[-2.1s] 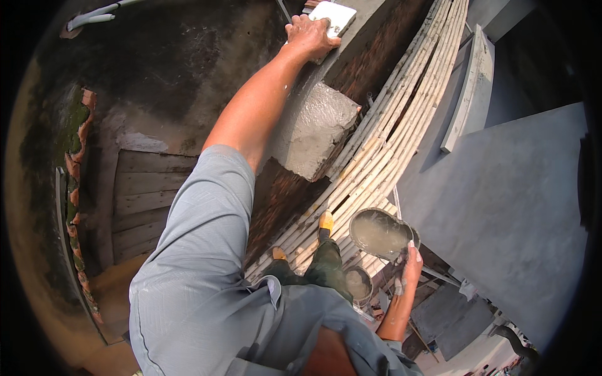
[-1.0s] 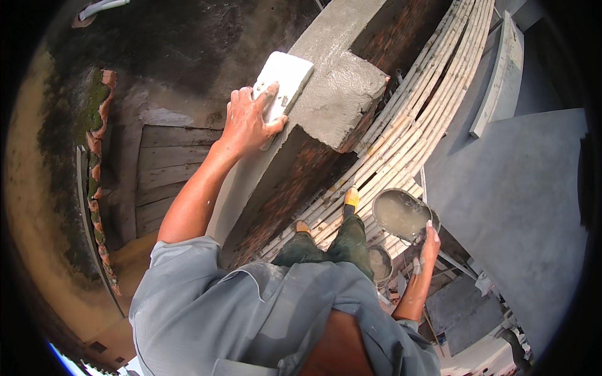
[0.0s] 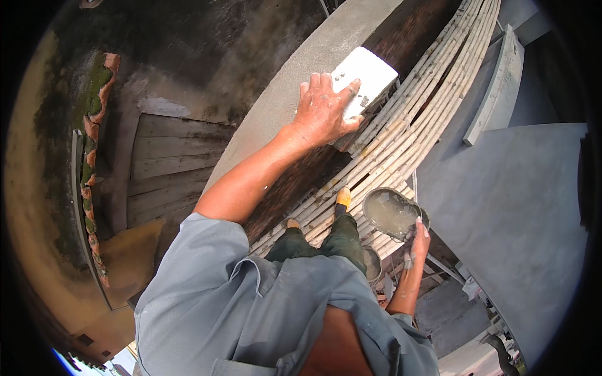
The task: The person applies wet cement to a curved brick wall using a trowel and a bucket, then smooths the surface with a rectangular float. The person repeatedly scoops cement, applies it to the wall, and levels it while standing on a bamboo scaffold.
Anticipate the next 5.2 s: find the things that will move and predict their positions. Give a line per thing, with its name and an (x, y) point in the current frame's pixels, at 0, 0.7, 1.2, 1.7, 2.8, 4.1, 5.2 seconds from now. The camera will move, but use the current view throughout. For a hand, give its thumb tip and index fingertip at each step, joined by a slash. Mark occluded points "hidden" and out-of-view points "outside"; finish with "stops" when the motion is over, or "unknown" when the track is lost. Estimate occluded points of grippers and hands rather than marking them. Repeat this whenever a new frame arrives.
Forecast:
white rectangular float: (358, 86) (300, 89) (364, 6) (216, 167) (173, 284) (230, 337) (282, 301)
dark bucket with cement water: (393, 213) (394, 212) (395, 215) (383, 211) (289, 231) (271, 245) (271, 254)
left hand: (353, 119)/(352, 84) (308, 120)/(302, 84) (379, 26)/(358, 4) (232, 189)/(209, 163) (185, 285)/(171, 284) (234, 334)/(234, 340) (284, 303)/(284, 305)
right hand: (418, 220)/(413, 219) (419, 220)/(414, 218) (420, 223)/(416, 221) (407, 210)/(402, 214) (304, 208)/(305, 211) (272, 239)/(275, 235) (269, 244)/(277, 241)

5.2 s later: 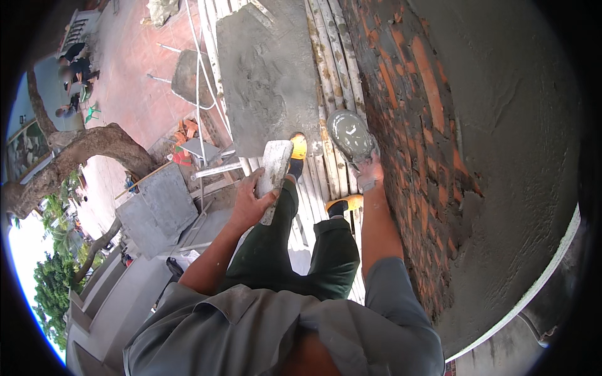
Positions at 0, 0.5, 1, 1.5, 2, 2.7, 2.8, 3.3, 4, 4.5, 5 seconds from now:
white rectangular float: (274, 176) (335, 151) (355, 167) (364, 217) (372, 216) (334, 137) (345, 133) (346, 148) (356, 191) (348, 180) (301, 134)
pointed trowel with wooden handle: hidden hidden hidden hidden hidden (302, 99) (316, 102) (285, 106) (270, 134) (263, 111) (203, 167)
left hand: (275, 194)/(261, 170) (322, 194)/(319, 141) (393, 57)/outside unknown
right hand: (372, 152)/(363, 152) (342, 181)/(344, 174) (364, 194)/(372, 182) (369, 235)/(377, 226) (378, 233)/(386, 219) (336, 152)/(358, 142) (330, 151)/(364, 139) (336, 152)/(356, 136) (354, 193)/(365, 182) (350, 184)/(354, 169) (323, 142)/(303, 126)

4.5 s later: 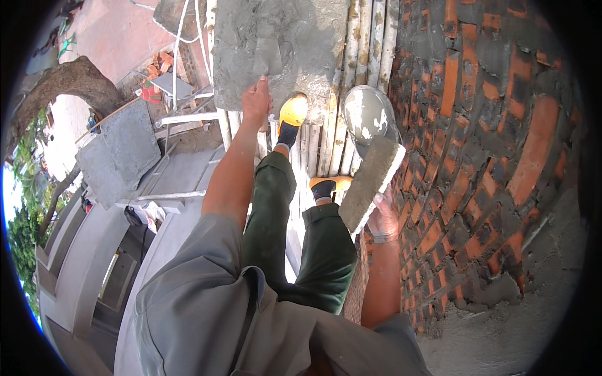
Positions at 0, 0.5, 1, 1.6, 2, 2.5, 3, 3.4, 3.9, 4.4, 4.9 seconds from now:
white rectangular float: (371, 186) (429, 188) outside outside outside outside outside outside outside outside outside
pointed trowel with wooden handle: (267, 58) (170, 219) hidden hidden hidden hidden hidden hidden hidden hidden hidden
left hand: (264, 79)/(268, 92) (208, 286)/(204, 265) (112, 373)/(69, 310) unknown
right hand: (377, 197)/(377, 169) (464, 226)/(420, 158) unknown

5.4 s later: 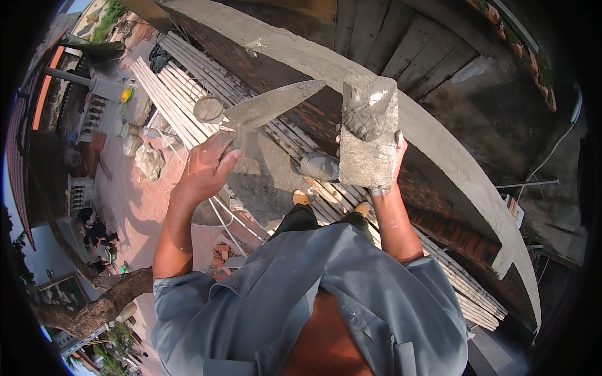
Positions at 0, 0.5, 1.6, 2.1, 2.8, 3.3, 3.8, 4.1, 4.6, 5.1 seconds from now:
white rectangular float: (368, 133) (339, 133) (366, 173) (375, 156) (365, 173) (370, 171) (375, 171) (375, 166) (371, 159) (380, 164)
pointed trowel with wooden handle: (259, 108) (276, 60) (310, 90) (336, 114) (322, 51) (263, 57) (353, 101) (311, 54) (324, 69) (330, 45)
left hand: (237, 153)/(233, 138) (253, 84)/(250, 70) (295, 93)/(286, 107) (305, 138)/(300, 121) (304, 73)/(292, 69) (253, 63)/(247, 78) (334, 99)/(318, 108) (268, 87)/(269, 75) (309, 89)/(312, 71) (306, 57)/(293, 60)
right hand: (398, 128)/(359, 112) (366, 127)/(336, 115) (390, 170)/(364, 159) (403, 155)/(373, 134) (388, 173)/(364, 159) (396, 172)/(372, 157) (400, 176)/(379, 155) (408, 174)/(377, 144) (405, 166)/(373, 143) (411, 173)/(384, 146)

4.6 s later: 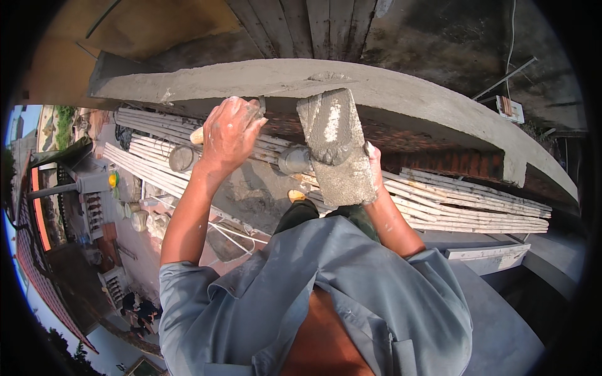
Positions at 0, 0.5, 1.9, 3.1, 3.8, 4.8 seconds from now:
white rectangular float: (338, 148) (346, 148) (342, 143) (374, 140) (341, 139) (398, 126)
pointed trowel with wooden handle: (263, 102) (259, 76) (234, 70) (229, 62) (318, 61) (412, 26)
left hand: (260, 123)/(255, 108) (246, 97)/(237, 102) (230, 93)/(228, 70) (213, 78)/(215, 95) (250, 62)/(256, 92) (332, 6)/outside
right hand: (367, 139)/(334, 133) (374, 143)/(343, 132) (383, 140)/(347, 124) (407, 163)/(389, 132) (383, 156)/(356, 117) (440, 178)/(414, 90)

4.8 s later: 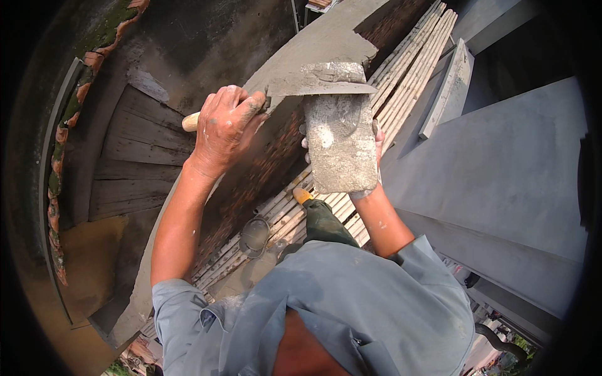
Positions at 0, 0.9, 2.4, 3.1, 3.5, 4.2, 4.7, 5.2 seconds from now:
white rectangular float: (340, 130) (366, 155) (346, 47) (334, 54) (256, 83) (256, 75) (238, 99) (231, 119)
pointed trowel with wooden handle: (301, 88) (333, 77) (211, 83) (147, 163) (138, 195) (140, 235) (140, 257) (143, 265)
left hand: (258, 117)/(258, 101) (324, 83)/(312, 95) (194, 109)/(198, 125) (142, 196)/(155, 203) (142, 228)/(154, 232) (150, 265)/(160, 264) (156, 284)/(165, 281) (162, 290)/(170, 286)
right hand: (375, 125)/(326, 108) (390, 157)/(363, 143) (340, 60)/(345, 42) (339, 73)/(338, 51) (269, 101)/(253, 81) (264, 94)/(253, 74) (252, 114)/(233, 100) (250, 128)/(227, 122)

